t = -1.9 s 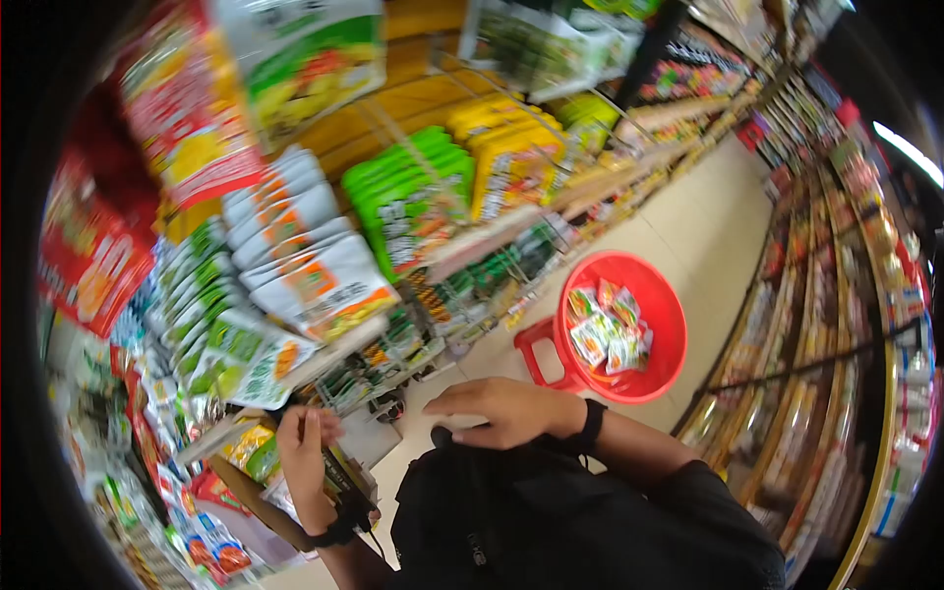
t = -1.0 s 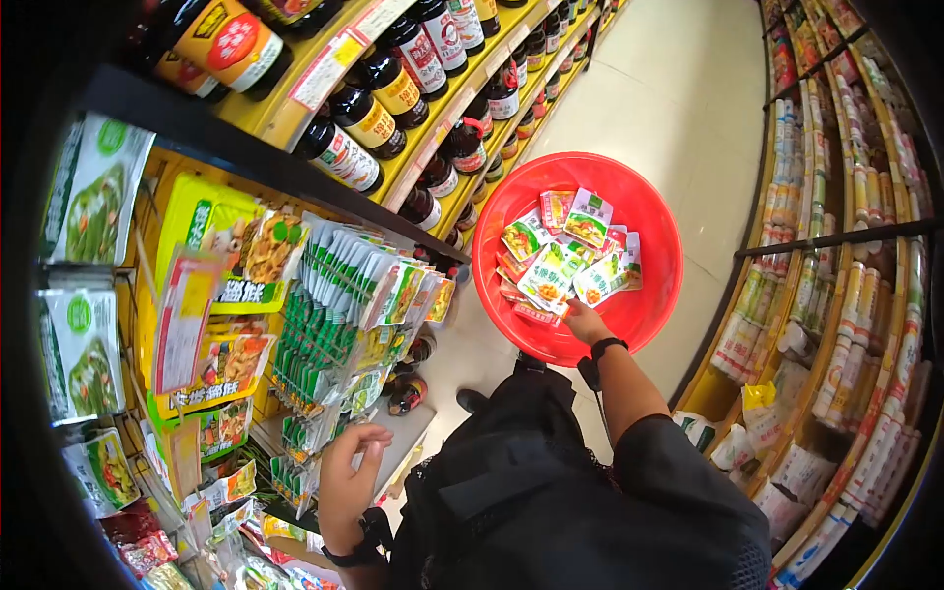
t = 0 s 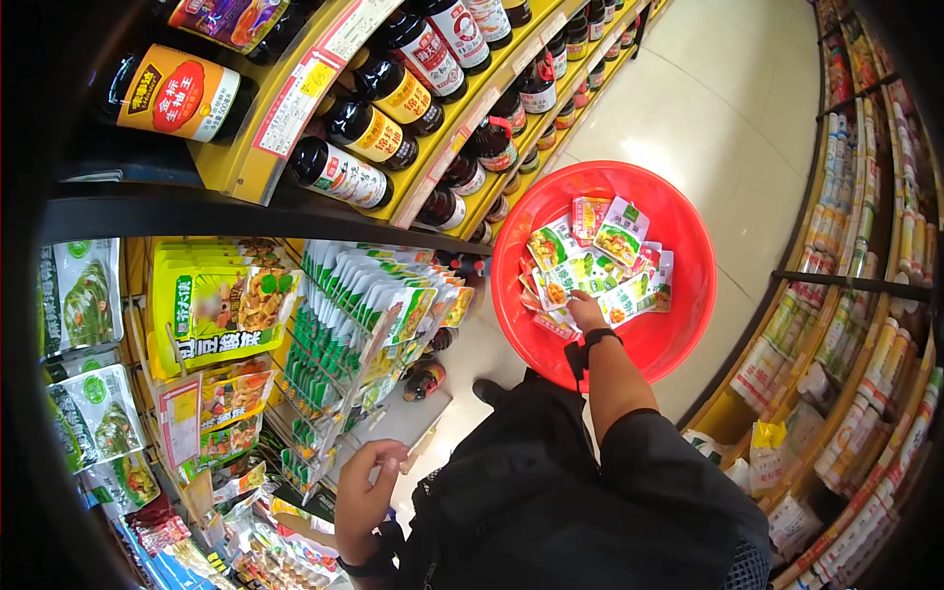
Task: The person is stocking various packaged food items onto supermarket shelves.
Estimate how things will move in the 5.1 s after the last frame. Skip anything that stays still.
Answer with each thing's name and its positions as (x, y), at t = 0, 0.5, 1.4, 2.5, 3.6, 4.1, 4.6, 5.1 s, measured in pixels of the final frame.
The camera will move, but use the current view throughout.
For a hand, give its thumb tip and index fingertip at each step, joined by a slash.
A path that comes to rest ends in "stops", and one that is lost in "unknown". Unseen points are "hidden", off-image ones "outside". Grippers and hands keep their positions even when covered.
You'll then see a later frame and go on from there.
white and green dried radish packet: hidden hidden (625, 300) (603, 310) (394, 403) (331, 485) (297, 523) (282, 531)
left hand: (395, 459)/(399, 450) (395, 469)/(400, 457) (406, 465)/(401, 434) (424, 438)/(426, 416) (413, 466)/(405, 429) (342, 505)/(337, 484) (304, 537)/(296, 525) (289, 542)/(283, 534)
right hand: (566, 302)/(568, 291) (566, 298)/(567, 288) (624, 311)/(642, 295) (587, 321)/(594, 317) (417, 384)/(419, 379) (348, 493)/(338, 483) (303, 557)/(288, 546) (272, 574)/(245, 562)

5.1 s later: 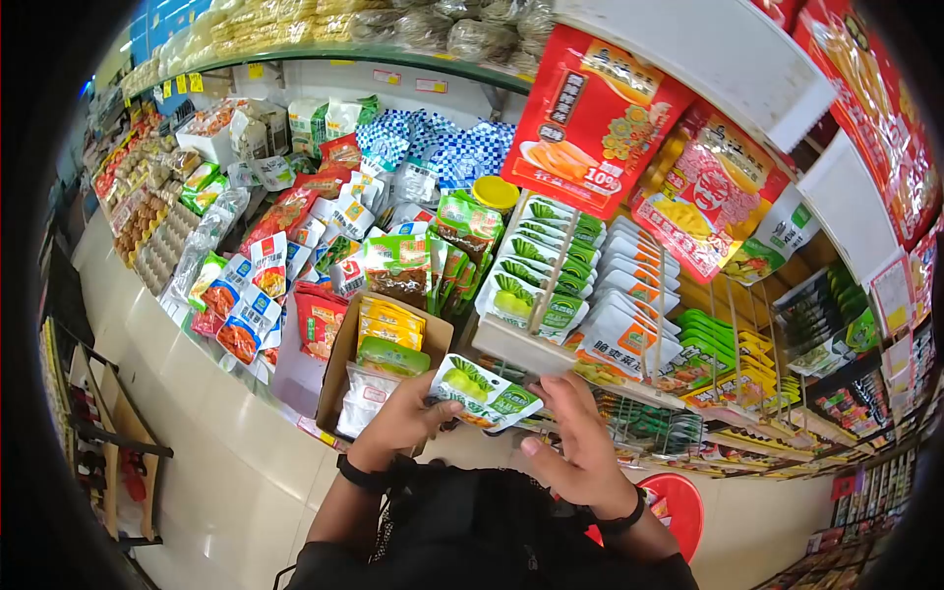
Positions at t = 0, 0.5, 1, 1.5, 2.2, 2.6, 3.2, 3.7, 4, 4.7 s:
white and green dried radish packet: (484, 394) (502, 383) (507, 356) (522, 319) stops
white and green dried radish packet: (615, 528) (615, 528) (615, 528) (615, 528) (615, 528) (615, 528) (615, 528) (633, 519) (633, 516) (623, 524)
gray plastic price tag holder: (524, 348) (547, 337) (546, 338) (521, 357) (521, 342) stops
left hand: (461, 405)/(464, 390) (476, 399)/(484, 371) (489, 370)/(495, 348) (501, 348)/(504, 313) (488, 350)/(487, 347) (571, 442)/(564, 449) (637, 492)/(633, 491) (646, 496)/(643, 494) (647, 499)/(641, 497) (652, 504)/(648, 500)
right hand: (527, 443)/(539, 379) (555, 430)/(603, 339) (560, 434)/(604, 342) (541, 458)/(563, 377) (609, 509)/(620, 465) (610, 540)/(609, 534) (618, 538)/(614, 538) (635, 525)/(635, 528) (638, 522)/(635, 521) (617, 529)/(616, 536)

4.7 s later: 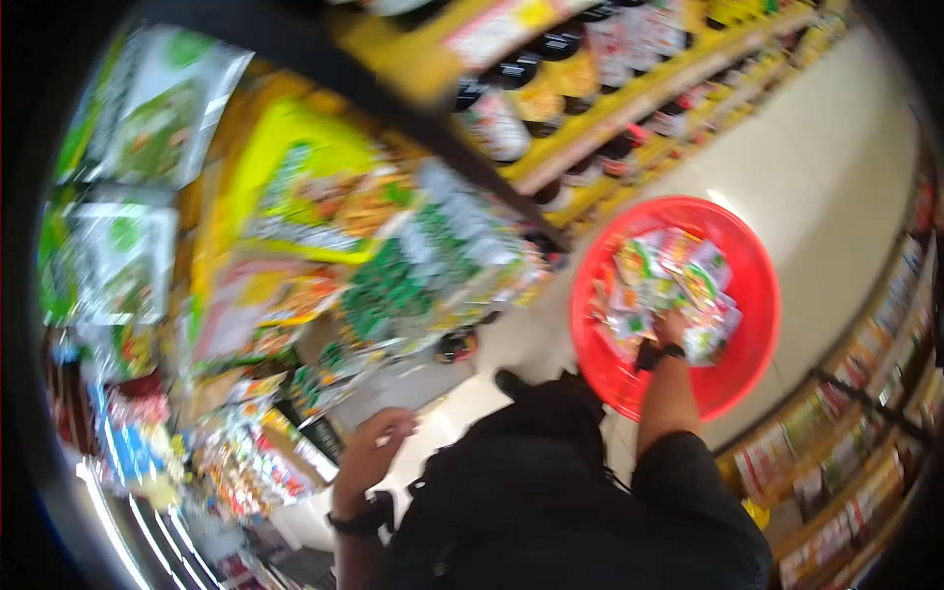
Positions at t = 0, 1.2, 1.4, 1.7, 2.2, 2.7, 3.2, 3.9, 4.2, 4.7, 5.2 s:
white and green dried radish packet: (659, 296) (328, 435) (287, 454) (264, 455) (254, 459) (239, 448) (237, 440) (252, 414) stops
left hand: (408, 428)/(413, 420) (322, 460)/(315, 428) (291, 467)/(288, 449) (265, 468)/(259, 457) (256, 474)/(250, 459) (239, 461)/(237, 446) (236, 449)/(233, 435) (295, 441)/(304, 448) (307, 436)/(317, 438) (374, 444)/(384, 438) (391, 429)/(399, 421)
right hand: (651, 314)/(660, 320) (331, 433)/(323, 424) (281, 465)/(269, 452) (248, 488)/(221, 473) (230, 495)/(200, 471) (221, 494)/(188, 464) (221, 493)/(189, 464) (284, 498)/(258, 481) (508, 407)/(507, 384) (680, 373)/(690, 358) (667, 349)/(674, 330)

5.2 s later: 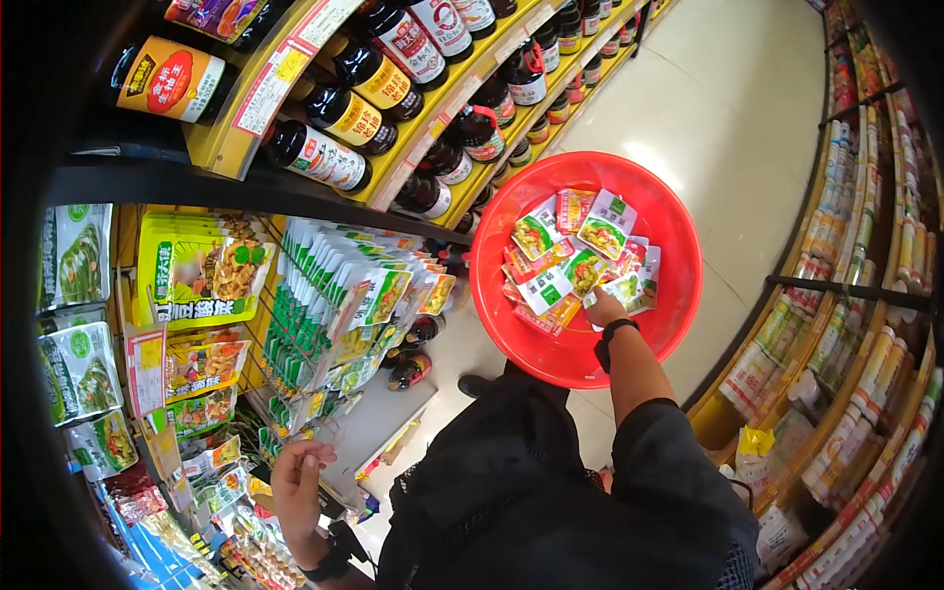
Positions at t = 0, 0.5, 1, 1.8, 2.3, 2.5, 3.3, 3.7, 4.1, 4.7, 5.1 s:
white and green dried radish packet: (617, 292) (611, 310) (619, 313) (617, 317) (587, 300) (537, 284) (318, 413) (317, 456) (288, 505) (260, 532) (263, 534)
left hand: (310, 454)/(317, 445) (314, 457)/(321, 448) (331, 447)/(338, 440) (345, 437)/(347, 418) (356, 438)/(357, 413) (363, 439)/(363, 412) (349, 455)/(321, 397) (358, 470)/(331, 430) (317, 497)/(302, 481) (270, 535)/(259, 528) (272, 537)/(261, 529)
right hand: (590, 309)/(594, 288) (596, 303)/(607, 294) (609, 328)/(606, 316) (599, 312)/(603, 315) (579, 304)/(581, 300) (533, 303)/(531, 289) (378, 466)/(331, 458) (365, 498)/(324, 499) (323, 540)/(299, 539) (257, 557)/(230, 548) (236, 552)/(208, 536)

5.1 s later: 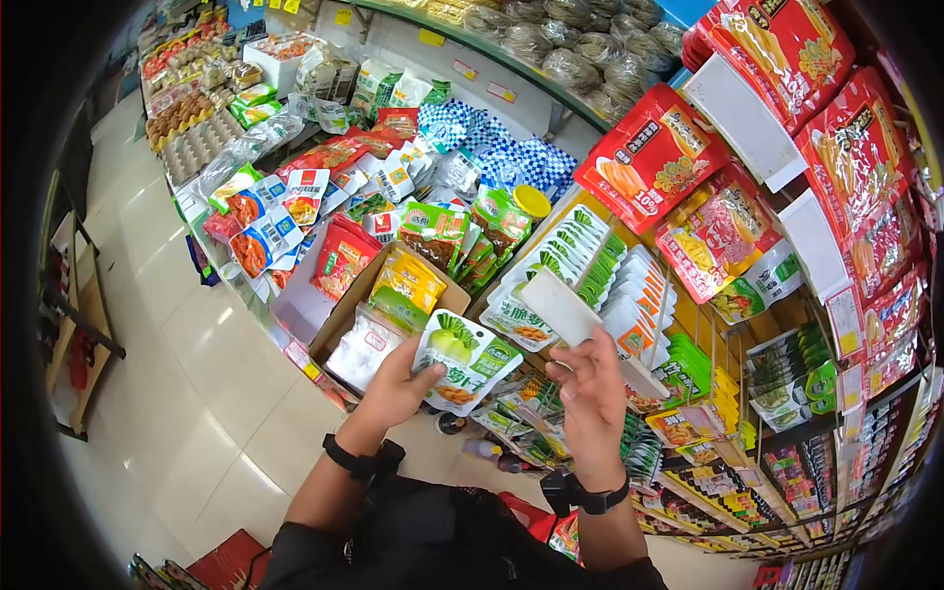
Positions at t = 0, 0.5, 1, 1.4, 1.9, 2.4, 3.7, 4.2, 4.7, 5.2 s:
white and green dried radish packet: (463, 363) (532, 336) (532, 329) (535, 318) (514, 320) stops
left hand: (444, 370)/(446, 340) (510, 341)/(510, 316) (519, 322)/(516, 291) (517, 320)/(525, 294) (481, 341)/(480, 343) (492, 382)/(491, 396) (667, 464)/(663, 460) unknown
right hand: (563, 392)/(589, 330) (590, 382)/(618, 313) (576, 391)/(608, 319) (561, 409)/(587, 341) (564, 460)/(579, 410) (585, 503)/(591, 484) (533, 551)/(534, 551) unknown

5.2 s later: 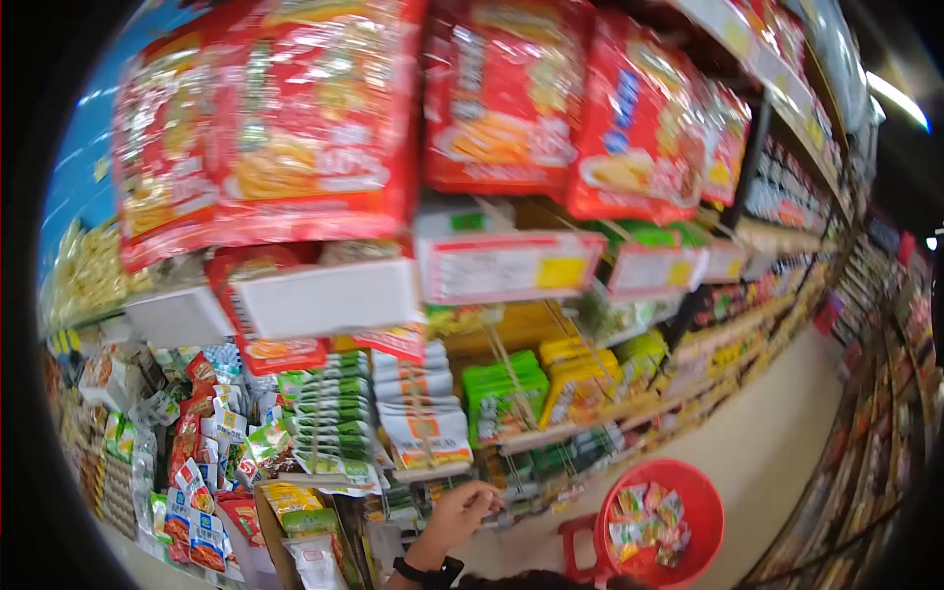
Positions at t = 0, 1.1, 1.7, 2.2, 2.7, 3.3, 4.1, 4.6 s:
white and green preserved vegetable packet: (637, 535) (637, 535) (637, 530) (641, 528) (638, 532) (629, 542) (583, 533) (592, 539)
left hand: (489, 495)/(496, 494) (613, 509)/(610, 506) (614, 523)/(613, 518) (614, 526)/(608, 521) (592, 523)/(592, 517) (605, 538)/(600, 513) (571, 542)/(568, 526) (581, 547)/(576, 529)
right hand: (603, 569)/(603, 569) (633, 553)/(635, 546) (621, 534)/(619, 532) (635, 529)/(633, 529) (651, 541)/(650, 542) (654, 532)/(652, 534) (616, 538)/(603, 523) (612, 545)/(599, 539)

